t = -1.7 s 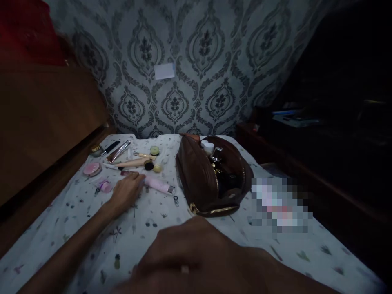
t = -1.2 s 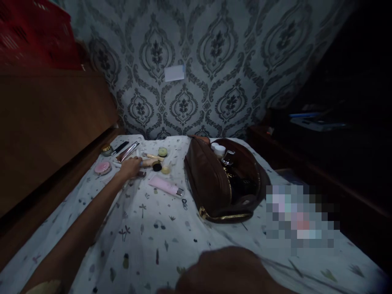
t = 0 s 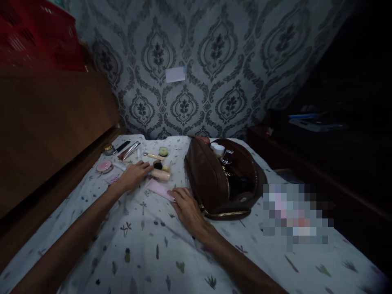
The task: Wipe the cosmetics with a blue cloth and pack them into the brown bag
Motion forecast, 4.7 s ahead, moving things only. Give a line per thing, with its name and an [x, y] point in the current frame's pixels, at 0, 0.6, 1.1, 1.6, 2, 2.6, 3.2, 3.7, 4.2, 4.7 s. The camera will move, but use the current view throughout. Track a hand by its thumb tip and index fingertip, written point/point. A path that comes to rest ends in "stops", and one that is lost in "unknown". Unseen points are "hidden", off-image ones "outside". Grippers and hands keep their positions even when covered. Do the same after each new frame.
blue cloth: [148, 164] [159, 161] [154, 158] [163, 162] [151, 169] [166, 165] [165, 157] [138, 171] [145, 175] [163, 194]
pink tube with silver cap: [160, 189] [163, 188] [164, 188] [164, 189] [163, 190] [164, 190] [163, 190] [163, 190] [162, 187] [176, 193]
mauve lip gloss bottle: [141, 171] [141, 171] [141, 171] [141, 171] [141, 171] [141, 171] hidden hidden hidden [190, 195]
left hand: [146, 174]/[152, 172] [159, 162]/[161, 160] [155, 158]/[157, 157] [163, 162]/[165, 159] [150, 172]/[155, 167] [166, 167]/[168, 161] [161, 161]/[165, 157] [141, 175]/[141, 172] [152, 178]/[152, 174] [174, 197]/[171, 195]
right hand: [173, 201]/[165, 194] [174, 201]/[165, 193] [175, 200]/[169, 190] [175, 201]/[169, 193] [175, 200]/[168, 192] [175, 201]/[168, 192] [174, 201]/[168, 192] [175, 201]/[169, 190] [174, 200]/[171, 188] [176, 199]/[174, 193]

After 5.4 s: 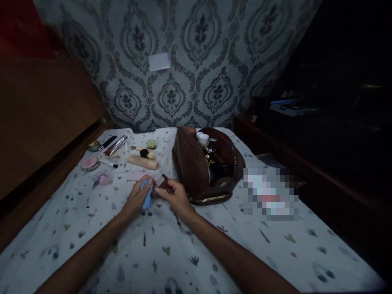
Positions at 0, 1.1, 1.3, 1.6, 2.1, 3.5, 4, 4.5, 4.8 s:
blue cloth: [147, 196] [158, 169] hidden hidden hidden [184, 162] [184, 161] [180, 173] [169, 173]
mauve lip gloss bottle: [160, 183] [165, 189] [211, 182] [280, 147] [254, 133] hidden [220, 156] stops
brown cosmetic bag: [208, 165] [208, 165] [212, 158] [209, 167] [208, 167] [206, 168] [207, 168] [208, 164] [208, 164]
left hand: [153, 179]/[152, 188] [162, 164]/[168, 162] [188, 164]/[205, 156] [188, 167]/[207, 158] [188, 167]/[209, 157] [184, 166]/[200, 159] [183, 167]/[200, 159] [175, 169]/[187, 157] [145, 158]/[149, 155]
right hand: [155, 188]/[156, 187] [162, 194]/[164, 192] [206, 186]/[207, 184] [268, 147]/[264, 148] [247, 137]/[253, 122] [222, 151]/[219, 152] [225, 150]/[223, 154] [188, 183]/[189, 196] [163, 200]/[159, 198]

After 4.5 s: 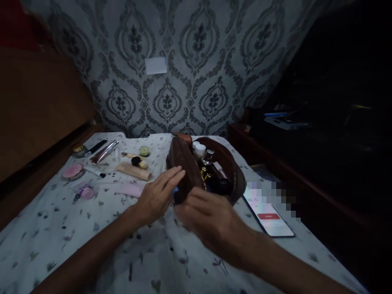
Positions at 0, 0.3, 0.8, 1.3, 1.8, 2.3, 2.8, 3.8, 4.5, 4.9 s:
blue cloth: [175, 190] [162, 189] [145, 187] [123, 205] [130, 219] [149, 201] [157, 220] [103, 213] [114, 203] [113, 203]
pink tube with silver cap: [129, 189] [129, 189] [147, 202] [132, 211] [131, 239] [135, 258] [130, 259] [115, 262] [121, 242] [120, 250]
left hand: [169, 186]/[183, 172] [136, 168]/[141, 164] [146, 190]/[151, 179] [131, 187]/[130, 193] [138, 193]/[133, 205] [149, 206]/[146, 183] [155, 222]/[164, 204] [118, 201]/[129, 192] [124, 196]/[127, 194] [120, 193]/[128, 192]
right hand: [184, 210]/[184, 225] [154, 222]/[149, 220] [152, 202]/[149, 193] [148, 204]/[146, 197] [152, 197]/[152, 192] [151, 199]/[150, 194] unknown

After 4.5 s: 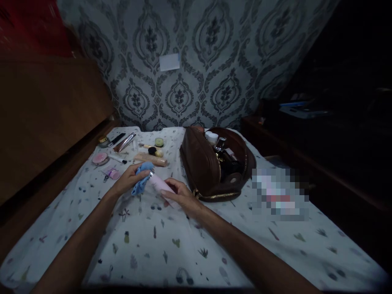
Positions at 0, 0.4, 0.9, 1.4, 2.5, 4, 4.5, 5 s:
blue cloth: [142, 177] [141, 178] [143, 177] [142, 178] [147, 177] [158, 185] [155, 187] [158, 189]
pink tube with silver cap: [162, 187] [164, 193] [162, 189] [161, 189] [166, 190] [170, 185] [165, 188] [166, 184]
left hand: [151, 171]/[151, 173] [147, 169]/[151, 171] [151, 169]/[146, 175] [151, 170]/[146, 175] [151, 163]/[153, 172] [162, 170]/[159, 165] [159, 165]/[161, 167] [165, 173]/[167, 175]
right hand: [160, 192]/[159, 187] [162, 186]/[158, 182] [163, 201]/[161, 186] [163, 200]/[161, 187] [167, 192]/[160, 189] [162, 201]/[166, 180] [160, 209]/[164, 182] [161, 206]/[164, 179]

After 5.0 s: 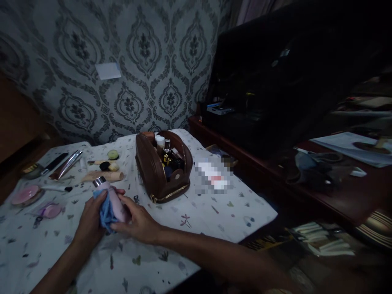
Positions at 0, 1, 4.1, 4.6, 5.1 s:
blue cloth: [105, 210] [107, 209] [74, 227] [95, 237] [93, 241]
pink tube with silver cap: [114, 201] [115, 192] [107, 224] stops
left hand: [110, 190]/[117, 190] [117, 206]/[113, 199] [87, 216]/[91, 200] [112, 231]/[112, 217] [110, 234]/[109, 222]
right hand: [108, 228]/[112, 196] [122, 199]/[127, 183] [115, 216]/[113, 205] [113, 224]/[108, 213] [112, 224]/[108, 213]

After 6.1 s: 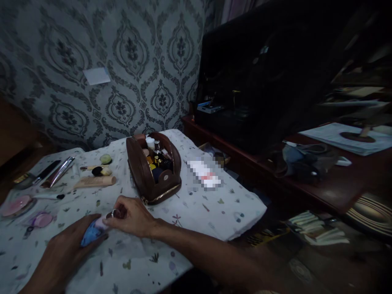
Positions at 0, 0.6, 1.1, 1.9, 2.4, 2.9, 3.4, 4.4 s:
blue cloth: [91, 234] [81, 236] [91, 233] [97, 228] [77, 243] [89, 249] [75, 235] [82, 225]
pink tube with silver cap: [101, 224] [100, 223] [102, 224] [106, 217] [100, 220] [110, 230] [116, 240] [102, 220]
left hand: [98, 232]/[100, 218] [93, 235]/[90, 222] [98, 231]/[98, 220] [106, 226]/[106, 214] [95, 233]/[88, 236] [105, 236]/[98, 247] [93, 221]/[98, 217] [91, 204]/[94, 217]
right hand: [103, 225]/[115, 216] [107, 222]/[109, 213] [104, 223]/[106, 216] [106, 223]/[104, 216] [109, 201]/[114, 202] [106, 205]/[106, 205] [91, 234]/[100, 234] [98, 228]/[104, 222]

